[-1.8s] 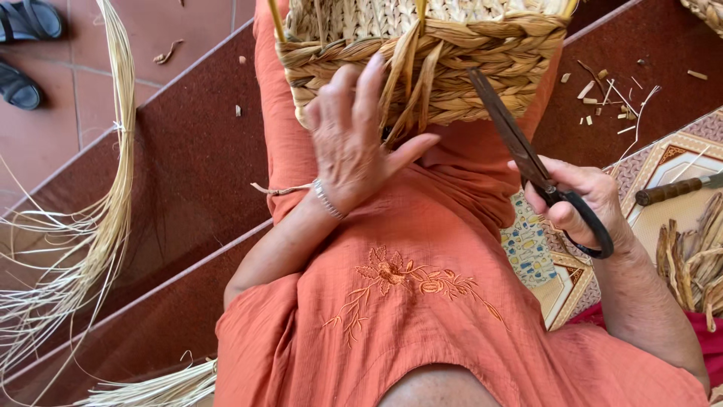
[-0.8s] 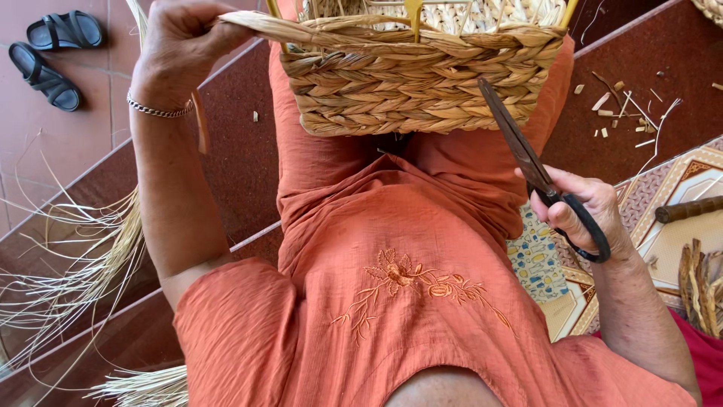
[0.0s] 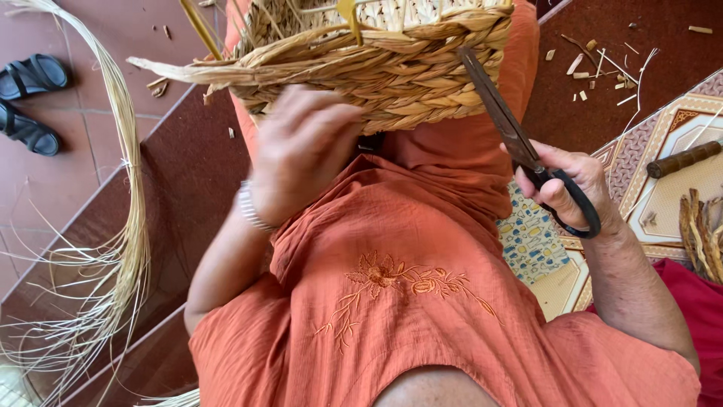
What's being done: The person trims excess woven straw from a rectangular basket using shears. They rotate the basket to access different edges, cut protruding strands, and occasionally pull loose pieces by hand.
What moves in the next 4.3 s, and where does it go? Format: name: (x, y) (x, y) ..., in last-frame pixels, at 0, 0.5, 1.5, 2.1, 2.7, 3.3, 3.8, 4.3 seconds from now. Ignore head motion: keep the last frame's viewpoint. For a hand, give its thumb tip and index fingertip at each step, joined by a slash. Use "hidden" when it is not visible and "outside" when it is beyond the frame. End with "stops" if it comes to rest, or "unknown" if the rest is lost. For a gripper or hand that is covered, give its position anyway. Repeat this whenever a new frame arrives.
rectangular woven straw basket with yellow frame: (373, 62) (371, 52) (366, 47) (363, 46) stops
left hand: (342, 117)/(345, 105) (432, 60)/(442, 43) (431, 70)/(439, 61) (428, 69)/(434, 63) (429, 69)/(436, 63) (429, 72)/(435, 68) (428, 75)/(433, 69) (431, 89)/(432, 85)
right hand: (548, 193)/(513, 144) (556, 192)/(499, 153) (538, 183)/(492, 154) (525, 188)/(514, 136) (548, 186)/(509, 137) (579, 187)/(507, 157) (567, 182)/(504, 146) (546, 189)/(519, 148)

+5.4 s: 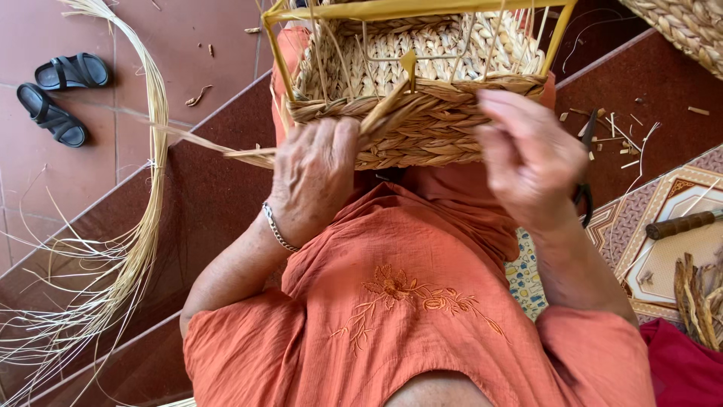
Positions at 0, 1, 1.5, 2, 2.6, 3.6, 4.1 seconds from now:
rectangular woven straw basket with yellow frame: (416, 85) (415, 75) (425, 78) (421, 73) (418, 69) (427, 72) (426, 70)
left hand: (356, 131)/(345, 135) (301, 153)/(309, 130) (360, 154)/(367, 127) (334, 155)/(321, 152) (387, 73)/(377, 66) (341, 101)/(326, 96) (344, 129)/(343, 115)
right hand: (486, 124)/(493, 110) (441, 73)/(444, 58) (420, 111)/(412, 103) (410, 123)/(405, 100) (410, 81)/(407, 64) (398, 67)/(405, 76) (390, 72)/(379, 64)

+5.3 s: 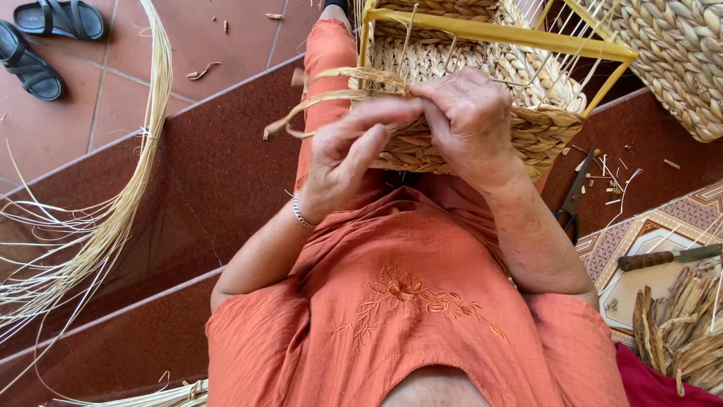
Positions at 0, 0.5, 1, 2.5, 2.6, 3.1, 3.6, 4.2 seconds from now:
left hand: (381, 127)/(395, 102) (343, 110)/(332, 106) (359, 141)/(353, 105) (348, 106)/(341, 73) (343, 107)/(339, 101) (360, 146)/(341, 123) (334, 99)/(333, 88) (363, 73)/(373, 32)
right hand: (416, 94)/(415, 90) (421, 79)/(427, 83) (409, 87)/(403, 75) (393, 89)/(405, 93) (391, 83)/(405, 90) (387, 74)/(387, 71) (372, 92)/(376, 77) (350, 116)/(375, 93)

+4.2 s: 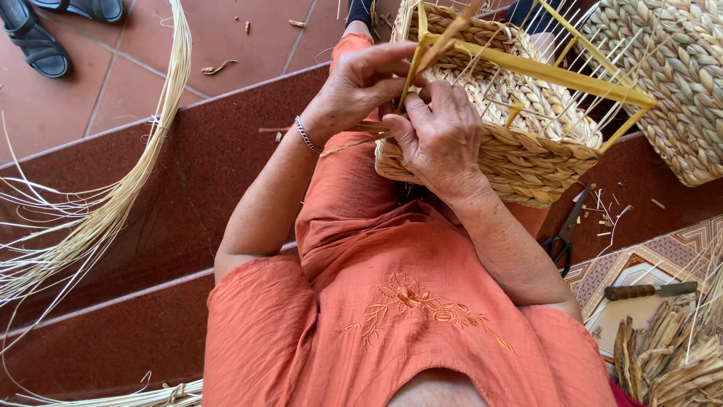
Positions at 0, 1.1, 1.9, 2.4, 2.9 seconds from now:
rectangular woven straw basket with yellow frame: (497, 111) (502, 103) (507, 9) outside outside
left hand: (400, 78)/(416, 41) (361, 52)/(368, 42) outside outside outside
right hand: (385, 117)/(411, 98) (598, 134)/(622, 106) (601, 34)/outside unknown

